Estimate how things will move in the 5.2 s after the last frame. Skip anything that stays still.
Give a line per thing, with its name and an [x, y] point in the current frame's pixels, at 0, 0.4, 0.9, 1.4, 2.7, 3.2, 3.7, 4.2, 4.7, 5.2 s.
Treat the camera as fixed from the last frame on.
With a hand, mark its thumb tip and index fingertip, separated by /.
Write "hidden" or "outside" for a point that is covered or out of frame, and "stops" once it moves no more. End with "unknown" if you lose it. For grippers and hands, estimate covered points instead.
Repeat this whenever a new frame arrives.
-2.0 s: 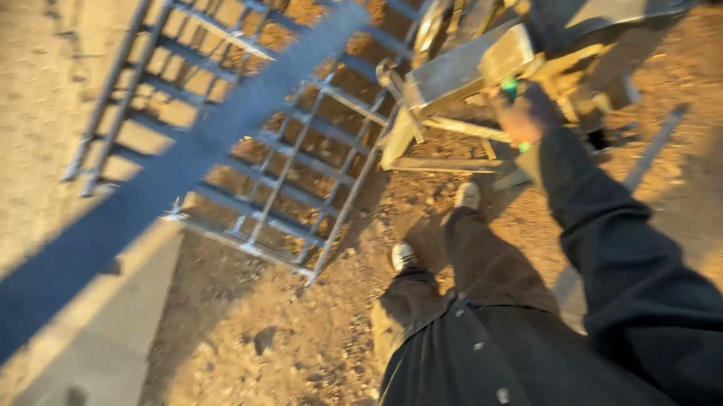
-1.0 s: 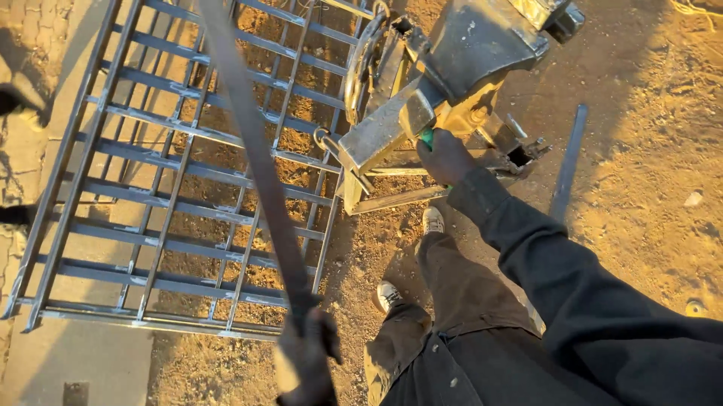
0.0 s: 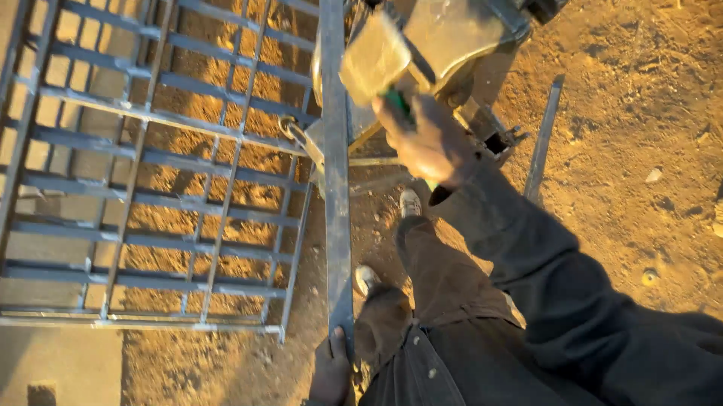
green-handled club hammer: [384, 77] [343, 102] [345, 100] [344, 92] [355, 104] [392, 96] [392, 94] [356, 103] [332, 118] [368, 101]
long flat steel bar: [337, 186] [334, 190] [340, 186] [336, 196] [342, 173] [333, 161] [334, 185] [343, 197] [337, 192] [330, 183]
left hand: [336, 325]/[339, 335] [341, 337]/[354, 357] [340, 345]/[348, 363] [335, 363]/[343, 381] [333, 220]/[346, 245] [323, 261]/[351, 272] [333, 264]/[361, 277] [329, 268]/[355, 301] [333, 241]/[345, 257] [338, 238]/[357, 265]
right hand: [375, 104]/[390, 127] [350, 116]/[369, 127] [346, 118]/[362, 106] [348, 120]/[361, 128] [364, 128]/[378, 127] [390, 126]/[406, 123] [390, 124]/[403, 121] [357, 128]/[364, 138] [349, 143]/[359, 149] [370, 123]/[381, 132]

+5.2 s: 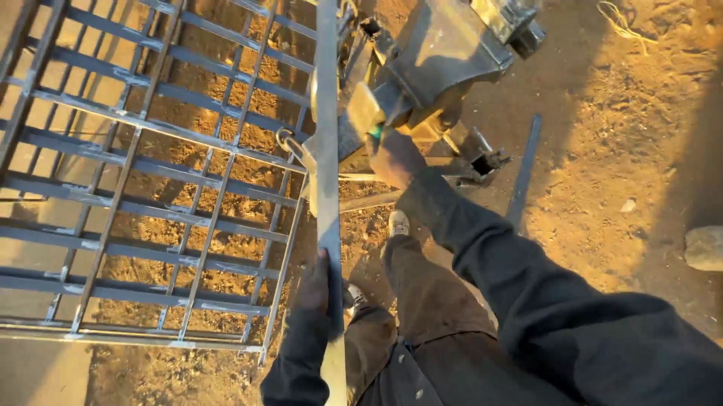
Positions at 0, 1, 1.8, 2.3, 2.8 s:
green-handled club hammer: [368, 117] [378, 90] [329, 112] [383, 116] [381, 120]
left hand: [333, 245]/[349, 274] [332, 233]/[345, 252] [319, 225]/[334, 250] [340, 248]/[359, 266] [325, 243]/[350, 242]
right hand: [369, 138]/[379, 147] [373, 106]/[383, 117] [351, 139]/[365, 145] [380, 140]/[390, 147] [383, 147]/[396, 150]

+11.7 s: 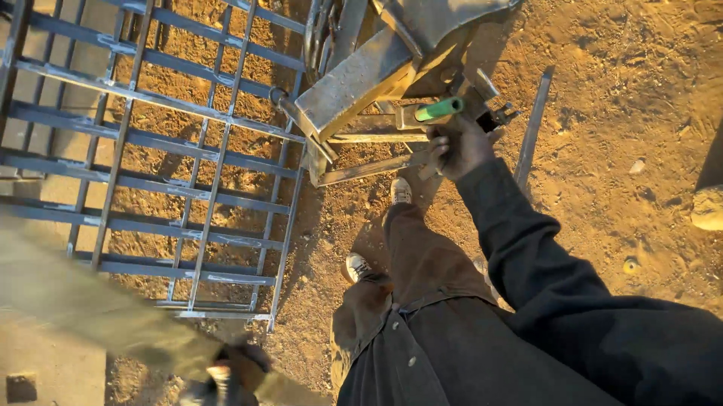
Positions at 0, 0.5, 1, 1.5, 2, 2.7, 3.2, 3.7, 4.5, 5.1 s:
green-handled club hammer: [425, 114] [425, 114] [425, 114] [425, 114] [425, 114] [425, 114] [425, 114] [425, 114] [425, 114] [419, 140]
long flat steel bar: hidden [232, 266] [592, 199] [581, 183] [547, 206] [533, 206] stops
kinked flat steel bar: [479, 87] [479, 87] [479, 87] [479, 87] [479, 87] [462, 109] [616, 70] [652, 69] [441, 150] [331, 99]
right hand: [451, 117]/[429, 128] [370, 287]/[363, 220] [549, 304]/[557, 316] [579, 228]/[588, 236] [553, 254]/[566, 257] [469, 93]/[470, 91] [527, 129]/[541, 114] [591, 196]/[566, 209] unknown

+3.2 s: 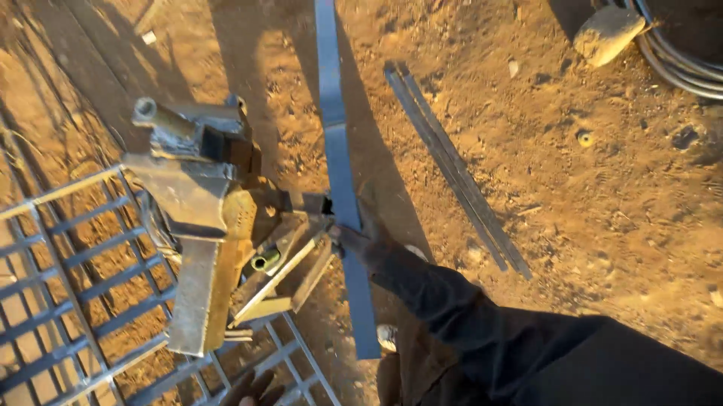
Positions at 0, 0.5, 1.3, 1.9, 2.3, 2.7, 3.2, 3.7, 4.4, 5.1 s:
green-handled club hammer: [269, 259] [269, 259] [269, 259] [295, 265] [141, 288] [190, 301] [107, 315] [30, 362] [175, 296] [138, 387]
kinked flat steel bar: [337, 152] [362, 125] [306, 270] [191, 322] [192, 302] [226, 295] [202, 297] [190, 300] [205, 320] [201, 311]
left hand: [316, 378]/[317, 353] [215, 397]/[177, 358] outside outside [267, 390]/[301, 397] [282, 370]/[312, 373] [280, 375]/[310, 376] [270, 382]/[308, 386] [262, 388]/[307, 394] [282, 395]/[287, 382]
right hand: [330, 227]/[335, 200] [429, 216]/[429, 232] unknown

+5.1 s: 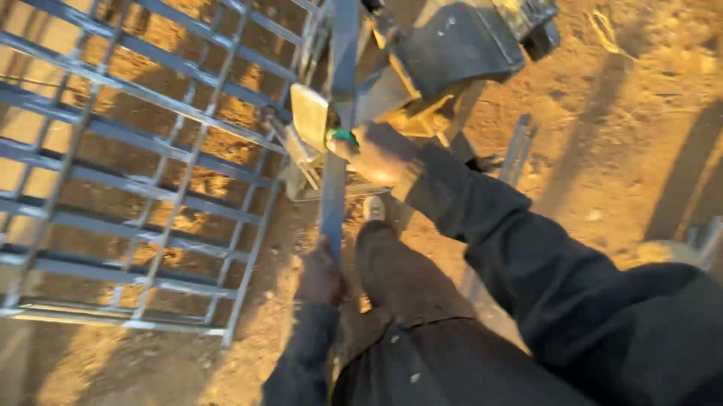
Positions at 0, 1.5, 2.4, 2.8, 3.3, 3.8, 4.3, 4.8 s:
green-handled club hammer: [320, 122] [359, 103] [393, 101] [394, 97] [445, 56] [438, 85] [356, 38] [382, 90]
kinked flat steel bar: [339, 118] [346, 127] [313, 120] [338, 126] [342, 124] [339, 121] [346, 125] [341, 120]
left hand: [321, 244]/[323, 239] [330, 214]/[342, 238] [317, 239]/[341, 265] [324, 252]/[343, 280] [333, 248]/[343, 274] [326, 256]/[323, 277] [327, 250]/[325, 268] [323, 245]/[330, 279]
right hand: [340, 115]/[362, 128] [369, 122]/[384, 132] [392, 129]/[399, 151] [390, 120]/[397, 144] [387, 84]/[401, 72] [409, 12]/[406, 47] [365, 74]/[375, 96] [380, 115]/[402, 136]

